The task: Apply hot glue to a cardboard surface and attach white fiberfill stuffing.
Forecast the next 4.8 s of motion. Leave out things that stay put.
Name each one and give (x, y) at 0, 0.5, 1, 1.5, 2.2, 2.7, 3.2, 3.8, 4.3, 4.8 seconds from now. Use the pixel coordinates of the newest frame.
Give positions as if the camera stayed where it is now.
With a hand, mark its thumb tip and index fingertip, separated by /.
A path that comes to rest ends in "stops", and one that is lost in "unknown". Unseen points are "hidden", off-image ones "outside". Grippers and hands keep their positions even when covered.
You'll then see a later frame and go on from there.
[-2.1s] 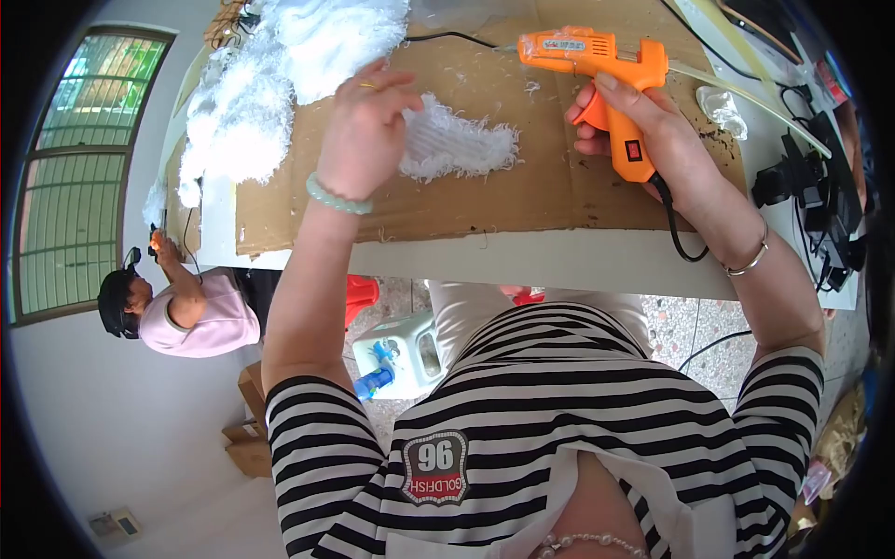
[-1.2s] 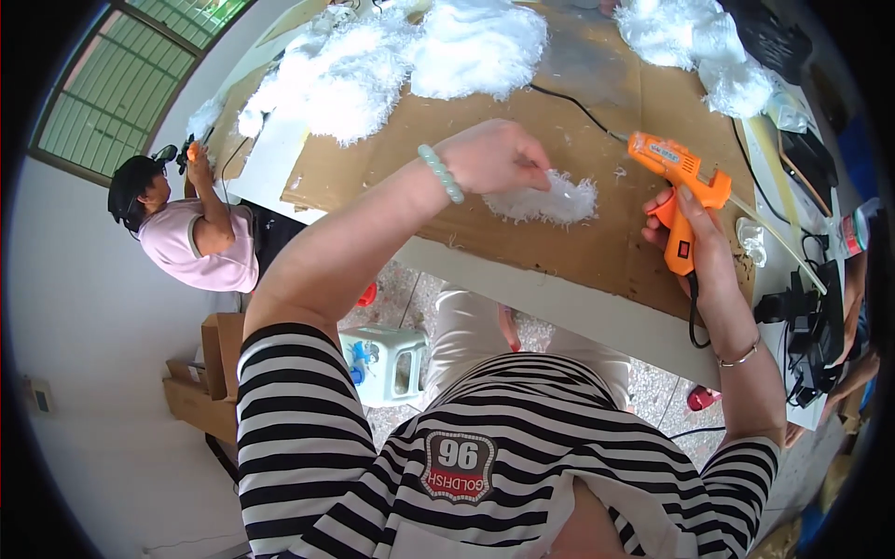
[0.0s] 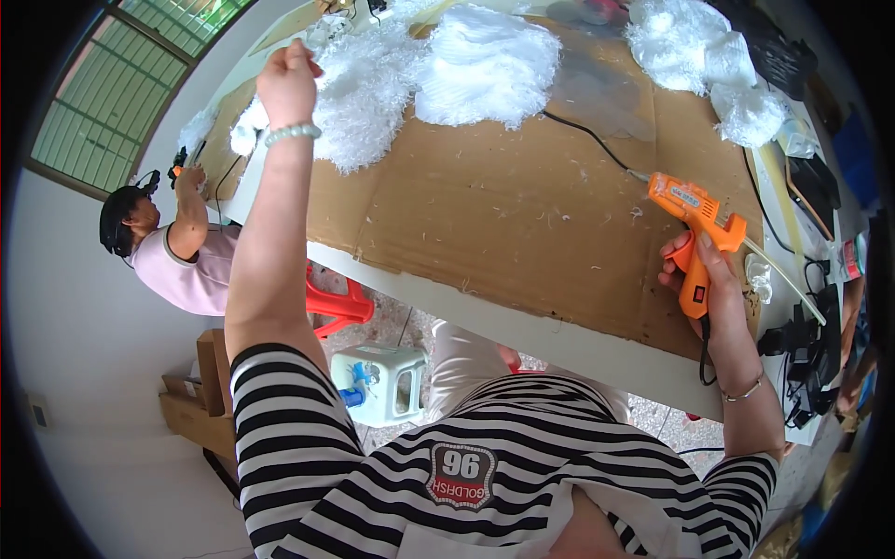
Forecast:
left hand: (300, 42)/(309, 53) (549, 353)/(564, 366) outside (642, 445)/(627, 426) (458, 239)/(487, 188) (439, 203)/(455, 193) (432, 225)/(450, 246) (486, 241)/(480, 234) (475, 243)/(480, 247) (476, 252)/(470, 252)

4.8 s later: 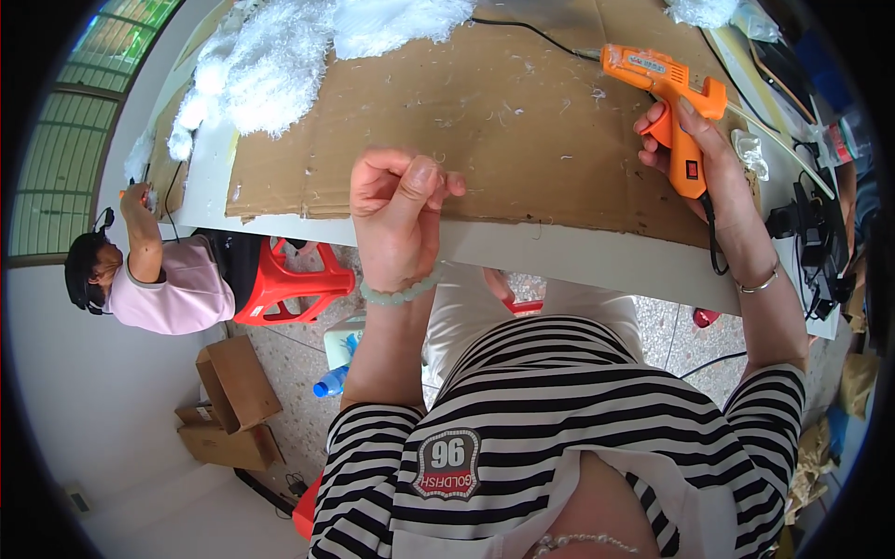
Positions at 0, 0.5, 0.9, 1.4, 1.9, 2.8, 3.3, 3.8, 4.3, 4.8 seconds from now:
orange hot glue gun: (675, 86) (675, 86) (676, 87) (675, 87) (669, 100) (631, 127) (646, 114) (654, 111) (659, 115) (663, 116)
left hand: (421, 165)/(414, 167) (381, 155)/(402, 172) (426, 168)/(418, 179) (418, 173)/(416, 163) (516, 175)/(533, 163) (585, 172)/(593, 161) (603, 167)/(607, 153) (577, 157)/(580, 142) (613, 184)/(624, 147) (465, 154)/(458, 163)

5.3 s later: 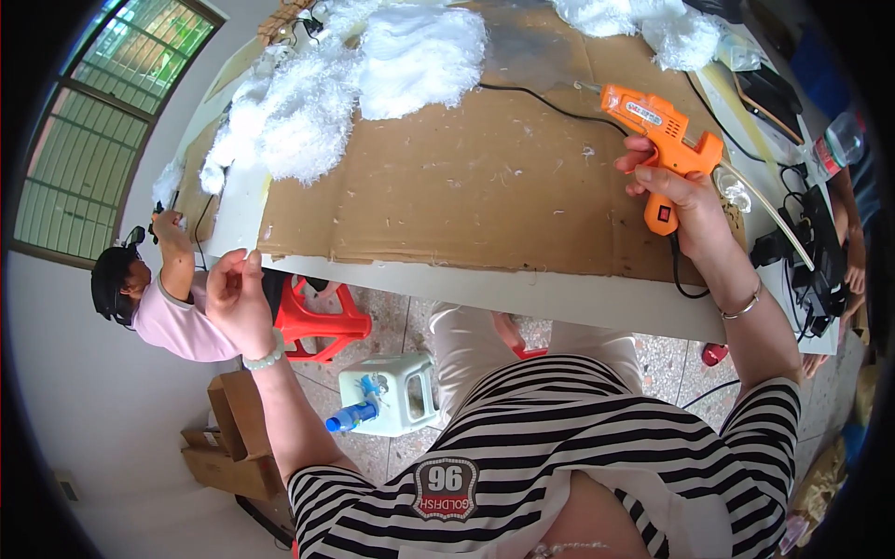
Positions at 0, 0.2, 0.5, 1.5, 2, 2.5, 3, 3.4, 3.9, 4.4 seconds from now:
orange hot glue gun: (666, 138) (668, 134) (662, 136) (671, 126) (671, 129) (665, 126) (671, 129) (680, 127) (682, 123) (699, 113)
white fluffy fabric piece: hidden hidden hidden (502, 52) (525, 207) (513, 203) stops
left hand: (248, 253)/(241, 250) (290, 153)/(283, 137) (354, 53)/(350, 50) (489, 3)/outside (459, 242)/(492, 220) (460, 186)/(451, 177) (404, 97)/(403, 93) (514, 69)/(514, 62) (527, 76)/(505, 56) (537, 87)/(507, 61)
right hand: (645, 169)/(630, 140) (646, 163)/(634, 137) (640, 165)/(631, 141) (646, 146)/(633, 128) (643, 143)/(630, 128) (643, 150)/(629, 131) (644, 152)/(633, 133) (655, 138)/(645, 129) (658, 133)/(648, 128) (676, 121)/(665, 114)

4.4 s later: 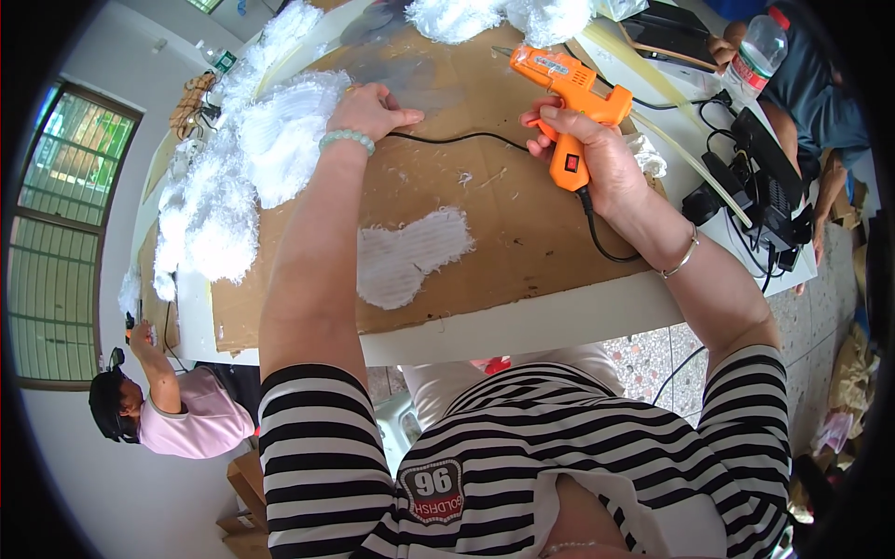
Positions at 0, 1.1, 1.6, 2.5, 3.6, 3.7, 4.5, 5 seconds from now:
orange hot glue gun: (576, 89) (531, 138) (506, 192) (496, 191) (473, 194) (478, 193) (462, 211) (463, 211)
small clear plastic piece: hidden (354, 232) (356, 231) (366, 235) (372, 228) (374, 226) hidden hidden
left hand: (416, 118)/(382, 101) (359, 238)/(357, 219) (362, 236)/(362, 219) (371, 246)/(366, 228) (372, 237)/(374, 225) (366, 235)/(371, 224) (363, 238)/(368, 225) (340, 277)/(335, 267)
right hand: (550, 110)/(539, 105) (519, 178)/(497, 163) (505, 246)/(485, 226) (497, 245)/(479, 227) (477, 243)/(466, 228) (482, 241)/(471, 224) (475, 251)/(475, 230) (477, 251)/(477, 233)

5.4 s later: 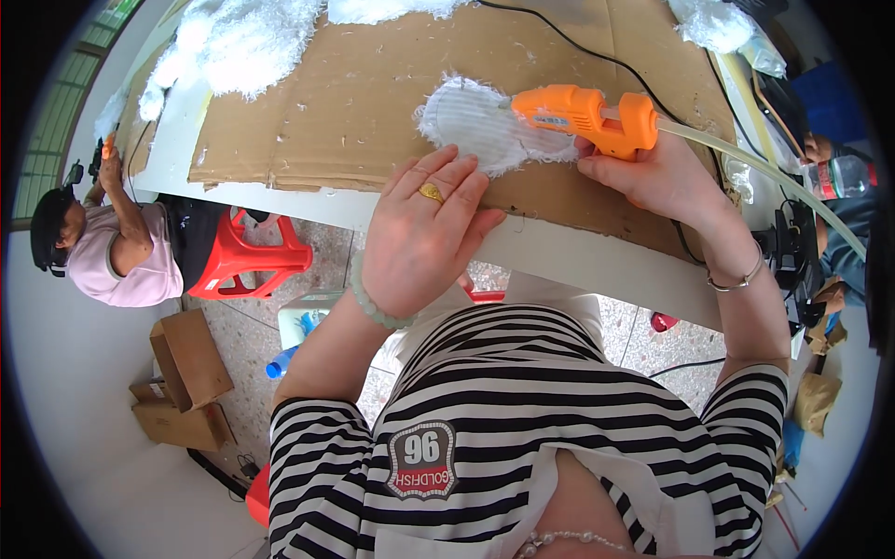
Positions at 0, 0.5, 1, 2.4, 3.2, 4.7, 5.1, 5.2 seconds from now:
orange hot glue gun: (590, 119) (589, 115) (584, 109) (571, 89) (617, 107) (670, 120) (643, 119) (629, 113)
left hand: (483, 210)/(479, 178) (483, 212)/(486, 173) (496, 210)/(491, 165) stops
right hand: (587, 167)/(586, 144) (585, 161)/(587, 148) (577, 153)/(584, 137) (573, 133)/(585, 110) (615, 154)/(627, 135) (665, 168)/(670, 145) (639, 165)/(647, 145) (627, 160)/(636, 138)

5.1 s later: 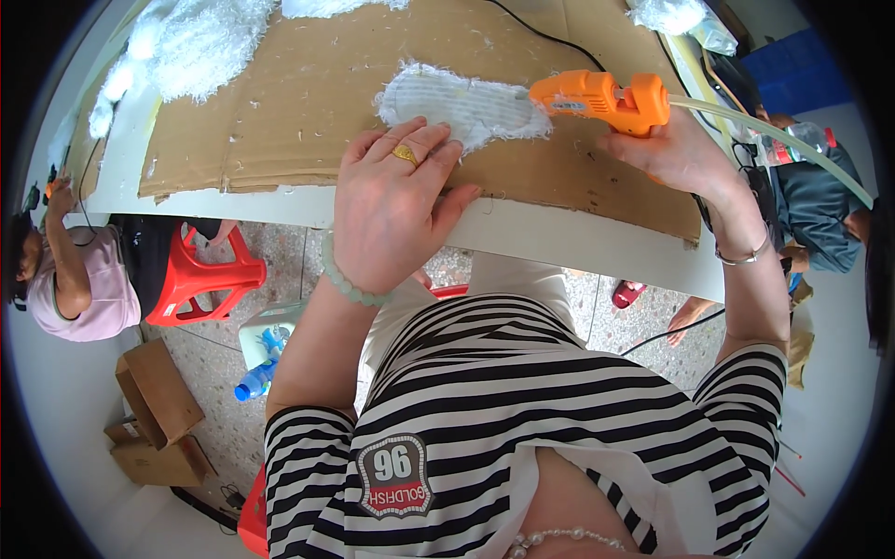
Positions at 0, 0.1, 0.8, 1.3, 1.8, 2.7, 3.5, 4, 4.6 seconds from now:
orange hot glue gun: (607, 99) (592, 94) (572, 86) (596, 52) (593, 72) (588, 71) stops
white fluffy fabric piece: (461, 108) (461, 108) (461, 108) (461, 108) (461, 108) (445, 119) (451, 120) (468, 119) (456, 117)
left hand: (462, 189)/(454, 151) (463, 190)/(455, 151) (468, 192)/(460, 153) (468, 192)/(457, 154) (437, 140)/(434, 109) (413, 69)/(417, 67) (399, 83)/(427, 82) (434, 113)/(458, 85) (409, 108)/(419, 62)
right hand: (605, 142)/(610, 124) (593, 139)/(599, 118) (577, 131)/(583, 111) (575, 100)/(571, 93) (568, 85)/(544, 83) (561, 78)/(541, 82) (555, 80)/(539, 84) stops

